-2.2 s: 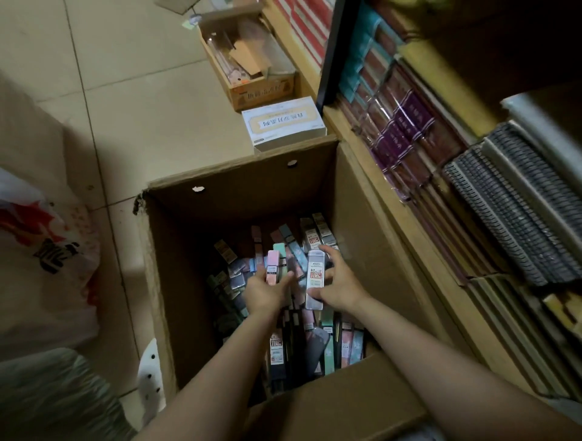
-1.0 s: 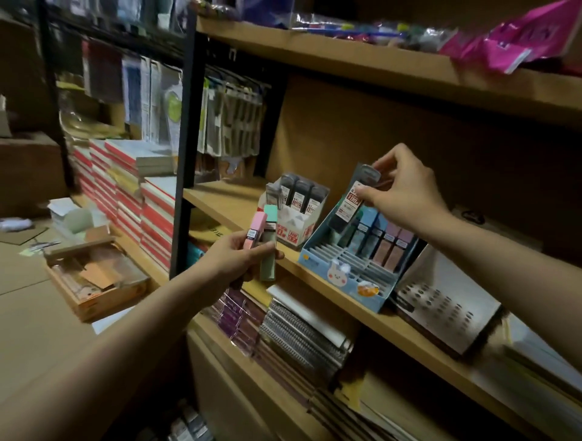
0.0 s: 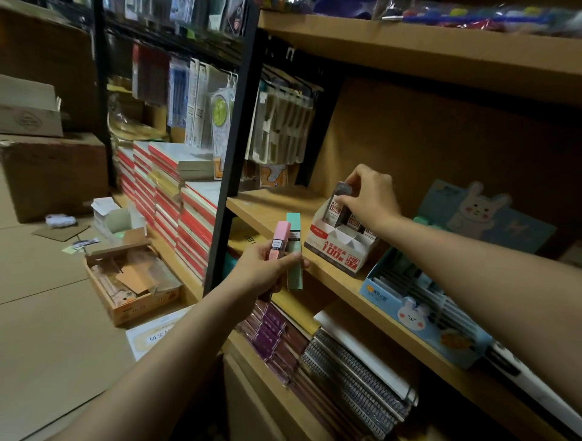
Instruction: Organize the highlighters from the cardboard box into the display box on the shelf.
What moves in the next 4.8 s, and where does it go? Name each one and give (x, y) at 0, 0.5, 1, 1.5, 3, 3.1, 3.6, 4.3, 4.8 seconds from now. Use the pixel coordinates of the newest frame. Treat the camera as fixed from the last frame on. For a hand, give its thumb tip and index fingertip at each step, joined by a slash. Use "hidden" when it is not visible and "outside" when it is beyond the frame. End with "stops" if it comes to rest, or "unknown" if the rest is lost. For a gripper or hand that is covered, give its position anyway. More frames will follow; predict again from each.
green lead refill case: (294, 250) (312, 252) (437, 235) (422, 245) (425, 245) (424, 245) (384, 242) (360, 246) (365, 247)
pink lead refill case: (278, 243) (296, 246) (347, 266) (342, 271) (344, 276) (343, 276) (348, 261) (329, 261) (332, 262)
left hand: (299, 252)/(301, 247) (316, 256)/(319, 249) (359, 277)/(366, 268) (343, 285)/(355, 277) (344, 287)/(357, 280) (344, 288)/(357, 280) (379, 269)/(374, 276) (352, 269)/(352, 273) (356, 270)/(357, 272)
right hand: (337, 197)/(346, 187) (335, 195)/(334, 184) (447, 212)/(455, 202) (429, 227)/(435, 220) (438, 218)/(445, 220) (434, 218)/(442, 218) (395, 221)/(400, 216) (410, 225)/(417, 219) (414, 204)/(416, 202)

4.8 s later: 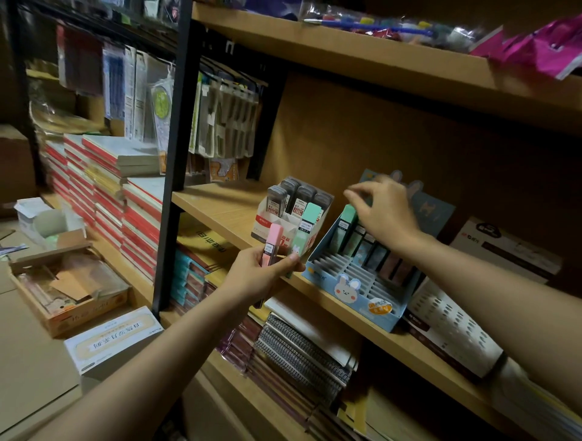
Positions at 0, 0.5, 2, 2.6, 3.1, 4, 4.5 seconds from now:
green lead refill case: (304, 232) (363, 221) (356, 234) stops
pink lead refill case: (271, 246) (279, 247) (419, 254) (393, 256) (398, 260) stops
left hand: (295, 253)/(296, 255) (298, 253)/(298, 241) (351, 319)/(357, 270) (345, 327)/(357, 273) (231, 429)/(239, 405) outside outside
right hand: (345, 191)/(348, 189) (363, 205)/(370, 189) (423, 239)/(424, 226) (394, 245)/(401, 231) (271, 391)/(266, 385) outside outside

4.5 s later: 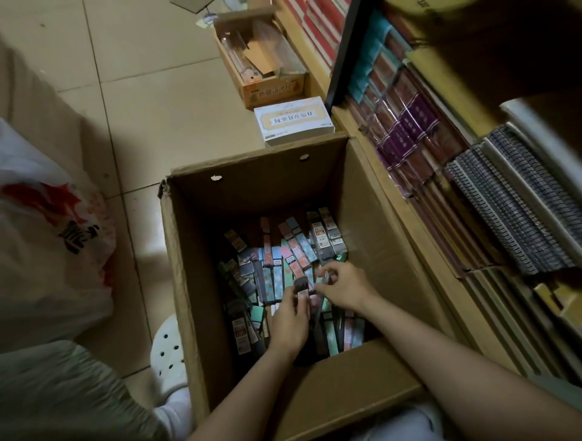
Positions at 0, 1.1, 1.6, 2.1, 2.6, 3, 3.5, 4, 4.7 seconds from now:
grey lead refill case: (302, 293) (274, 280) (271, 283) (284, 247) (425, 134) outside outside outside outside
grey lead refill case: hidden (263, 283) (259, 287) (268, 250) (413, 108) outside outside outside outside
pink lead refill case: (297, 252) (297, 252) (288, 257) (317, 230) (502, 140) outside outside outside hidden
blue lead refill case: (305, 244) (305, 244) (299, 254) (337, 231) (556, 166) outside hidden hidden outside
left hand: (305, 291)/(308, 289) (276, 285)/(276, 278) (273, 291)/(269, 284) (282, 258)/(281, 255) (436, 134)/(445, 135) outside outside outside outside
right hand: (315, 283)/(318, 276) (295, 254)/(301, 247) (288, 268)/(304, 254) (316, 250)/(320, 248) (530, 182)/(526, 179) outside unknown

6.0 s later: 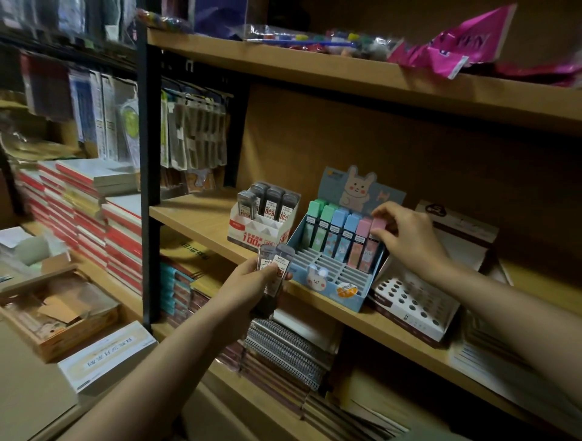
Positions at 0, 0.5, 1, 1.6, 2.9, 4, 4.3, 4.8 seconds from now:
grey lead refill case: (277, 271) (288, 263) (261, 249) (247, 185) (249, 206) stops
grey lead refill case: (266, 259) (273, 253) (250, 234) (187, 251) (195, 250) (270, 202) (264, 209) (260, 221)
left hand: (277, 263)/(282, 260) (287, 262)/(289, 245) (256, 226)/(274, 232) (187, 232)/(199, 233) (195, 230)/(207, 231) (267, 252)/(259, 217) (265, 254)/(259, 219) (224, 352)/(231, 333)
right hand: (373, 230)/(372, 214) (366, 222)/(371, 207) (261, 234)/(262, 219) (247, 170)/(248, 163) (243, 193)/(251, 185) (275, 181)/(277, 180) (264, 192)/(268, 189) (233, 299)/(226, 297)

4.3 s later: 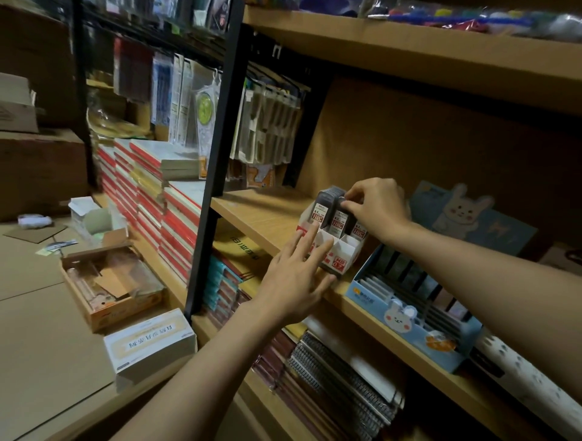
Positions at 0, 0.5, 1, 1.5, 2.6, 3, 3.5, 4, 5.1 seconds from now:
pink lead refill case: hidden hidden outside outside outside outside outside outside (298, 265)
green lead refill case: hidden hidden outside outside outside outside outside outside (310, 279)
grey lead refill case: hidden hidden outside outside outside outside outside outside (387, 216)
left hand: (337, 273)/(333, 231) (279, 384)/(287, 360) outside outside outside outside outside outside (314, 295)/(320, 284)
right hand: (342, 200)/(346, 197) (302, 326)/(294, 322) outside outside outside outside outside outside (405, 195)/(411, 182)

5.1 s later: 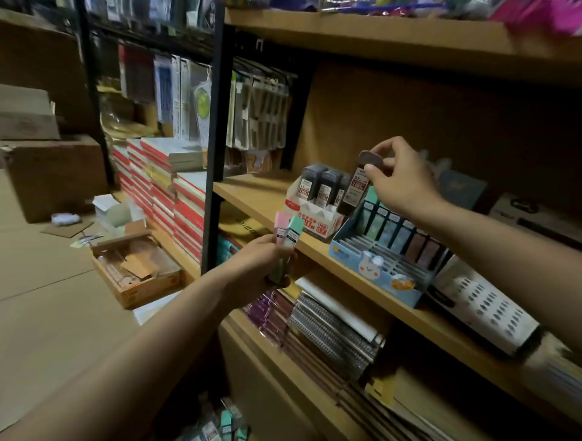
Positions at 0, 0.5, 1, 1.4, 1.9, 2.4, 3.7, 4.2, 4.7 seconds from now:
pink lead refill case: (281, 228) (267, 213) (286, 216) (314, 219) (313, 242) (324, 251) (425, 235) (419, 238) (407, 257)
green lead refill case: (291, 238) (280, 224) (303, 230) (378, 203) (372, 211) (366, 210) stops
grey lead refill case: (358, 184) (327, 185) (323, 191) stops
left hand: (293, 250)/(299, 242) (281, 228)/(287, 228) (300, 232)/(302, 224) (323, 226)/(331, 225) (320, 241)/(323, 248) (330, 253)/(330, 248) (367, 309)/(382, 265) (368, 310)/(384, 266) outside/(204, 419)
right hand: (366, 163)/(370, 151) (332, 169)/(336, 164) (319, 176)/(321, 177) (388, 193)/(392, 171) (376, 198)/(377, 180) (370, 199)/(371, 182) (433, 217)/(436, 205) (424, 226)/(433, 210) (239, 411)/(231, 401)

